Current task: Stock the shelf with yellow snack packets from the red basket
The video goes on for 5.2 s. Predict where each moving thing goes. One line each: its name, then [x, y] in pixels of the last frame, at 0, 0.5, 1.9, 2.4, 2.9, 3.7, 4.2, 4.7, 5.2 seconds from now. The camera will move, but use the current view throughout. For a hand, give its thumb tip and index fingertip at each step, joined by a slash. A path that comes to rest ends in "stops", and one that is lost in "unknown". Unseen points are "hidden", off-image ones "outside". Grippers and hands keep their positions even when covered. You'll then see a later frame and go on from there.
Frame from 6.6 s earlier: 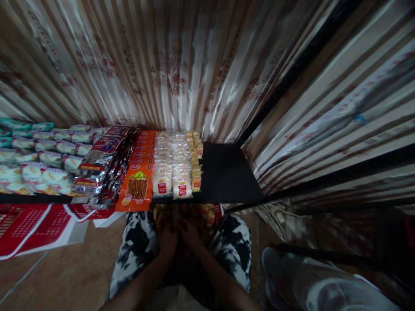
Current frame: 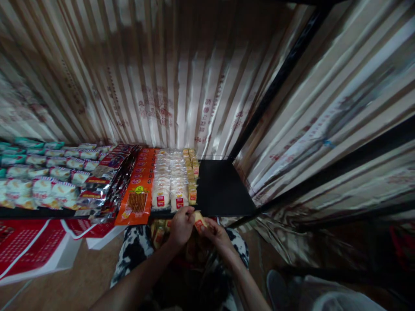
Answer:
yellow snack packet with red label: [199, 222] [207, 210] [209, 182] [198, 175] [198, 176] hidden hidden [200, 178] [200, 178]
left hand: [192, 216]/[195, 211] [199, 209]/[203, 199] [219, 199]/[213, 189] [210, 187]/[204, 181] unknown
right hand: [202, 226]/[198, 220] [207, 213]/[205, 206] [211, 180]/[211, 174] [199, 174]/[199, 168] [202, 175]/[202, 172] [180, 168]/[176, 166] [181, 164]/[179, 165] [182, 152]/[180, 154] [182, 154]/[181, 155]

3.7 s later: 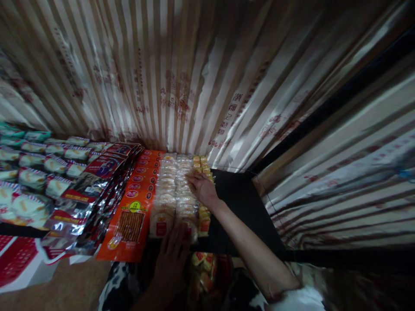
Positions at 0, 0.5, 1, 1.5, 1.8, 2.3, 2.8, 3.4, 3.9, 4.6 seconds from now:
left hand: [185, 255]/[191, 235] [179, 237]/[189, 225] unknown
right hand: [189, 183]/[183, 180] [191, 179]/[188, 179] [191, 160]/[188, 162] [192, 164]/[190, 164] [193, 165]/[192, 168] [195, 173]/[192, 174] [194, 177]/[192, 175] [195, 180]/[193, 179] [195, 190]/[193, 190] [195, 192]/[194, 192]

